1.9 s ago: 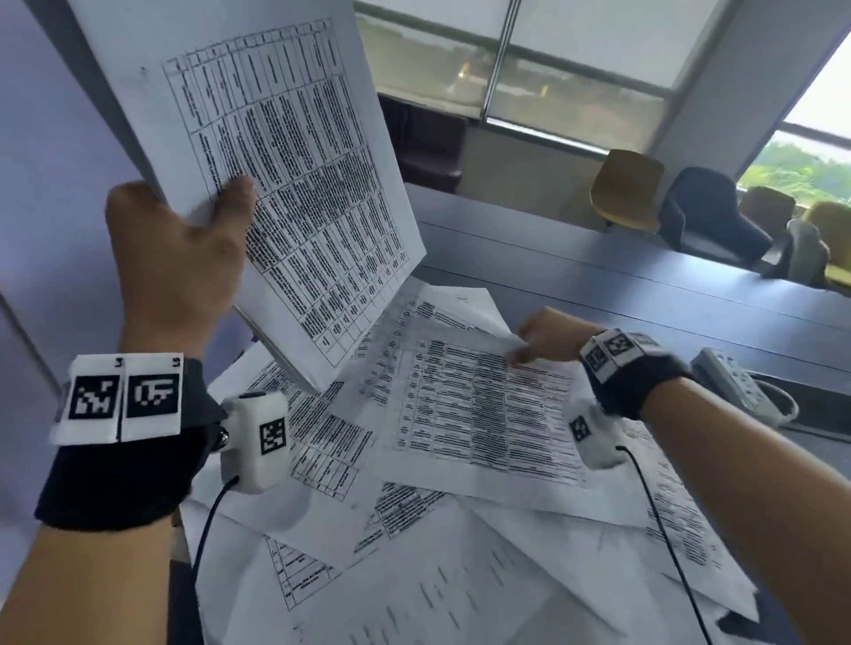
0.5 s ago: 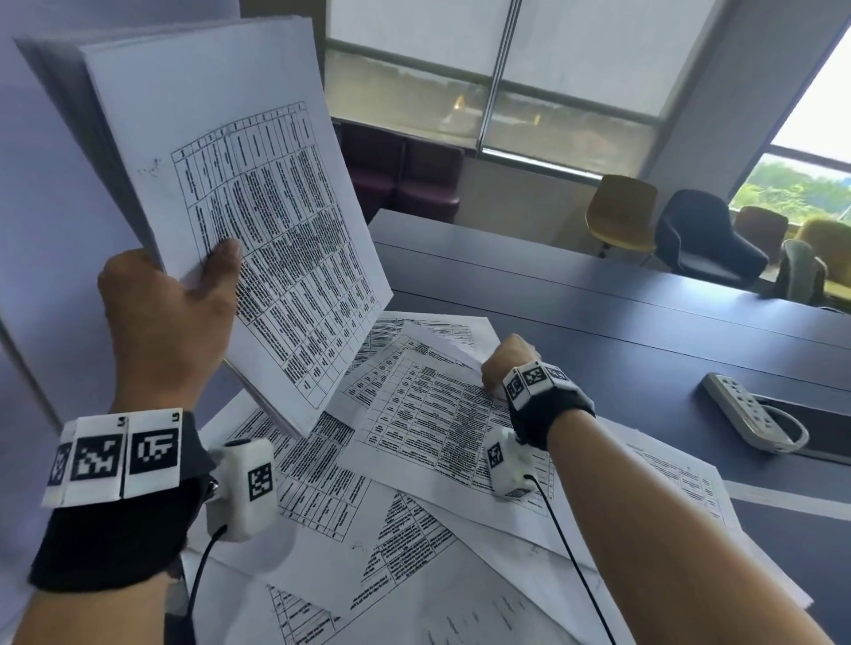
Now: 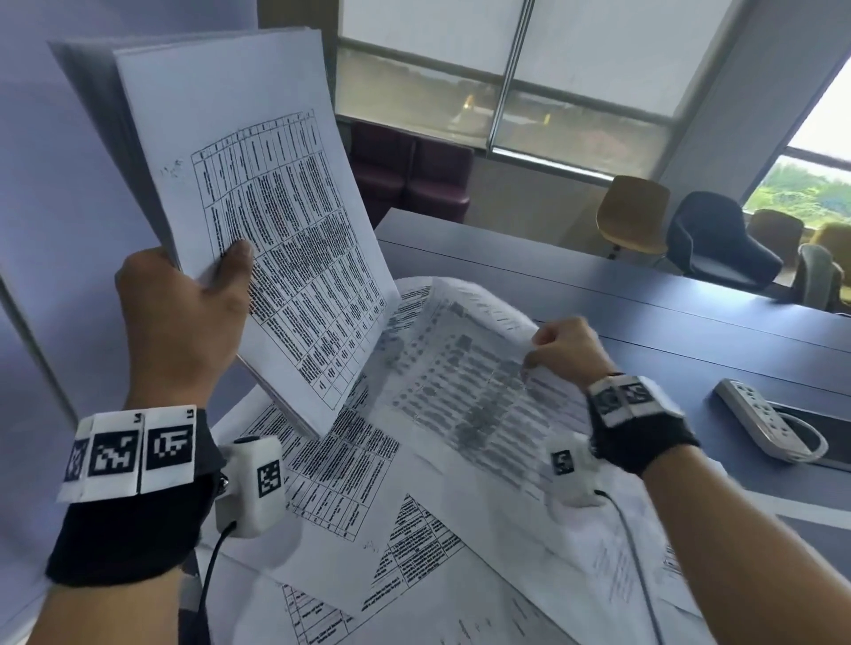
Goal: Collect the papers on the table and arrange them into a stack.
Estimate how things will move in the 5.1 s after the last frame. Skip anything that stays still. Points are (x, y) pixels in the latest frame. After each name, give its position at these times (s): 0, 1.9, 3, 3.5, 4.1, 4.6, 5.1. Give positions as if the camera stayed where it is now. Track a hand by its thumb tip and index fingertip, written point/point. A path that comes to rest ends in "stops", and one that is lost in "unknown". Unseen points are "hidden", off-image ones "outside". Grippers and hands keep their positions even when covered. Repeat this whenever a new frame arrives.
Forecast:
thick stack of printed papers: (253, 226) (524, 455) (617, 396) (746, 385) (659, 381) (595, 368) (591, 362)
sheet with printed table: (472, 392) (668, 439) (614, 411) hidden hidden hidden hidden
left hand: (250, 238)/(235, 285) (564, 384)/(543, 394) (541, 349)/(518, 304) (619, 367)/(660, 343) (551, 343)/(594, 301) (509, 333)/(528, 298) (515, 325)/(506, 286)
right hand: (530, 365)/(534, 356) (714, 466)/(689, 471) (697, 417)/(726, 384) (728, 457)/(743, 403) (780, 432)/(708, 359) (673, 404)/(669, 375) (676, 392)/(681, 365)

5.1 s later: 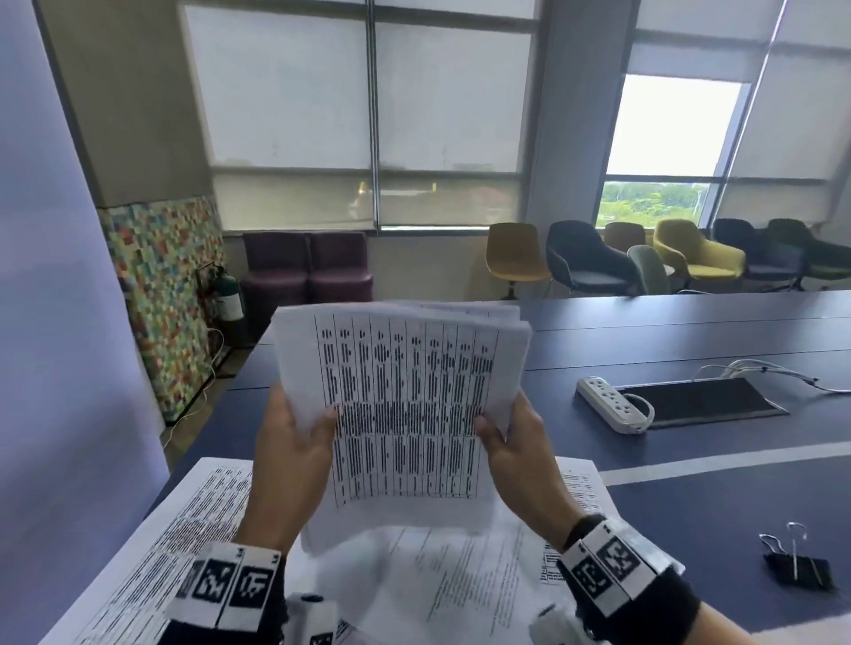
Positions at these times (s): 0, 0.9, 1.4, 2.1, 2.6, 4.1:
thick stack of printed papers: (403, 415) (378, 428) (175, 369) (111, 400) (62, 420) (87, 407)
sheet marked I.T. in red: (445, 579) (445, 579) (420, 551) (364, 404) (238, 518) (457, 405)
sheet with printed table: hidden (238, 593) (238, 593) (238, 593) (238, 593) (513, 528)
left hand: (333, 405)/(315, 376) (328, 434)/(322, 448) (119, 376)/(129, 415) (70, 406)/(57, 451) (22, 425)/outside (82, 407)/(102, 410)
right hand: (478, 417)/(474, 395) (462, 425)/(463, 406) (446, 551)/(454, 468) (476, 391)/(454, 402) (318, 484)/(336, 467) (521, 384)/(538, 373)

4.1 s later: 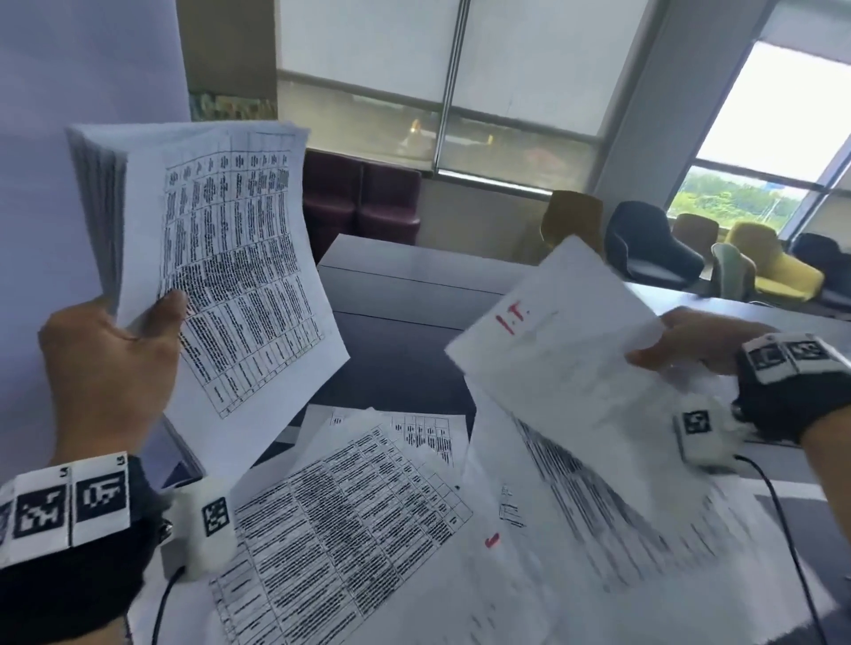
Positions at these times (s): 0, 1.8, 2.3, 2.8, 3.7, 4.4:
thick stack of printed papers: (226, 286) (391, 375) (534, 383) (534, 409) (547, 365) (553, 382)
sheet marked I.T. in red: (585, 372) (555, 401) (636, 342) (604, 415) (621, 373) (611, 388)
sheet with printed table: (612, 512) (496, 539) (584, 528) hidden hidden hidden
left hand: (210, 285)/(256, 292) (397, 358)/(390, 378) (508, 354)/(483, 319) (467, 338)/(463, 303) (471, 296)/(474, 279) (497, 339)/(473, 312)
right hand: (625, 364)/(642, 356) (599, 406)/(568, 407) (635, 343)/(634, 337) (616, 388)/(621, 358) (647, 359)/(645, 339) (644, 359)/(649, 351)

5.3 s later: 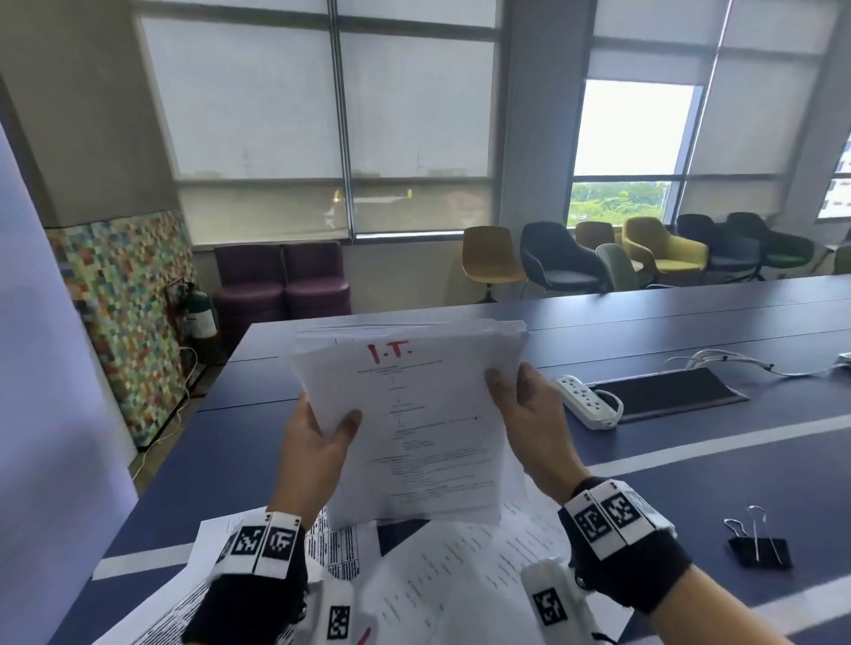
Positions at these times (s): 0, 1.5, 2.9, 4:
thick stack of printed papers: (415, 423) (394, 456) (373, 371) outside
sheet marked I.T. in red: (415, 426) (394, 460) (373, 371) outside
left hand: (357, 411)/(341, 389) (314, 450)/(298, 425) (210, 410)/(238, 404) outside
right hand: (487, 365)/(485, 377) (479, 432)/(484, 411) (467, 393)/(460, 372) outside/(66, 628)

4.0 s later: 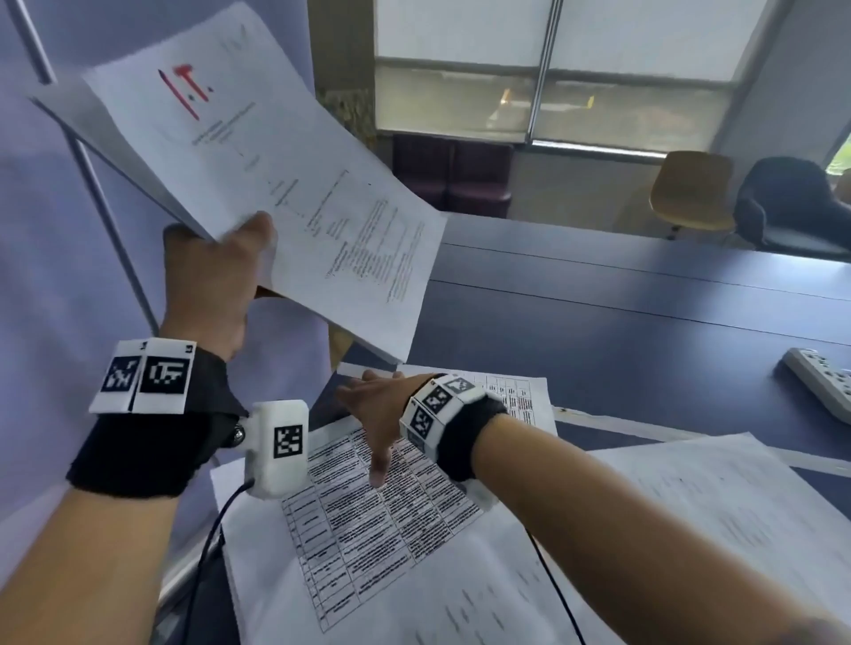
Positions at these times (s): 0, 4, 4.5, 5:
thick stack of printed papers: (266, 186) hidden hidden (366, 218)
sheet marked I.T. in red: (273, 184) hidden hidden (366, 218)
sheet with printed table: (379, 519) (770, 607) (756, 609) (760, 616)
right hand: (375, 484)/(329, 398) (713, 496)/(683, 457) (709, 512)/(676, 460) (710, 521)/(687, 487)

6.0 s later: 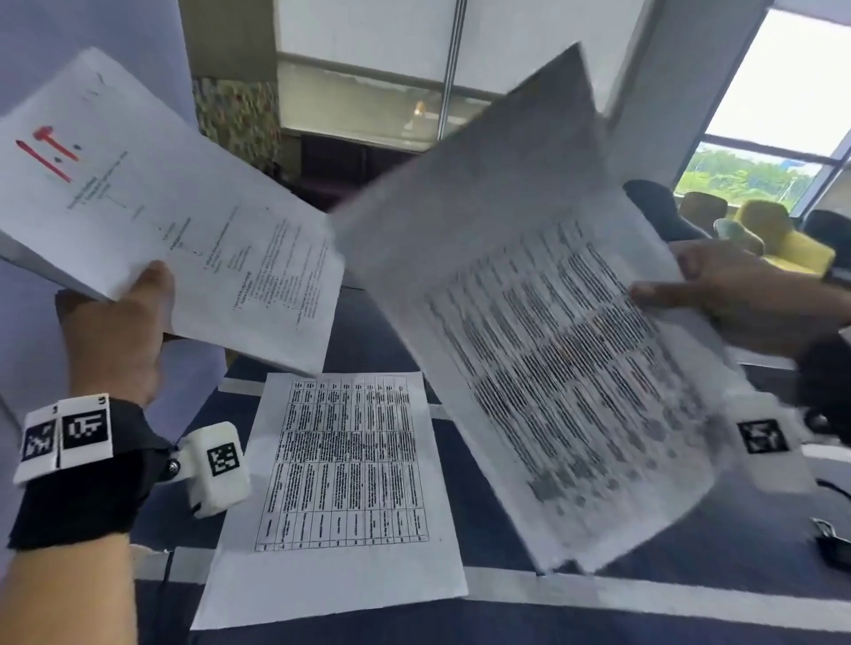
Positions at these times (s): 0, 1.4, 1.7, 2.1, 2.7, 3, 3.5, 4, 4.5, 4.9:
thick stack of printed papers: (173, 219) (138, 290) (138, 301) (149, 300) (200, 295) (342, 311) (433, 422) (422, 421) (463, 411) (505, 380)
sheet marked I.T. in red: (173, 219) (153, 290) (152, 302) (159, 301) (215, 295) (342, 297) hidden hidden hidden hidden
sheet with printed table: (539, 326) (372, 398) (314, 420) (303, 430) (488, 276) (501, 266) (512, 309) (552, 371) (499, 349) (521, 312)
sheet with printed table: (339, 485) (339, 485) (339, 485) (309, 547) (489, 440) (480, 446) (540, 471) hidden hidden hidden
left hand: (156, 246)/(157, 264) (127, 307)/(119, 309) (130, 315)/(119, 317) (140, 319)/(131, 322) (191, 303)/(186, 296) (380, 318)/(376, 321) (421, 369)/(437, 356) (409, 356)/(431, 351) (440, 319)/(456, 327) (415, 270)/(452, 291)
right hand: (629, 294)/(611, 288) (411, 388)/(433, 379) (365, 406)/(392, 381) (365, 397)/(371, 384) (562, 286)/(558, 267) (571, 292)/(564, 279) (567, 314)/(577, 317) (578, 407)/(556, 415) (536, 427)/(494, 402) (573, 371)/(568, 337)

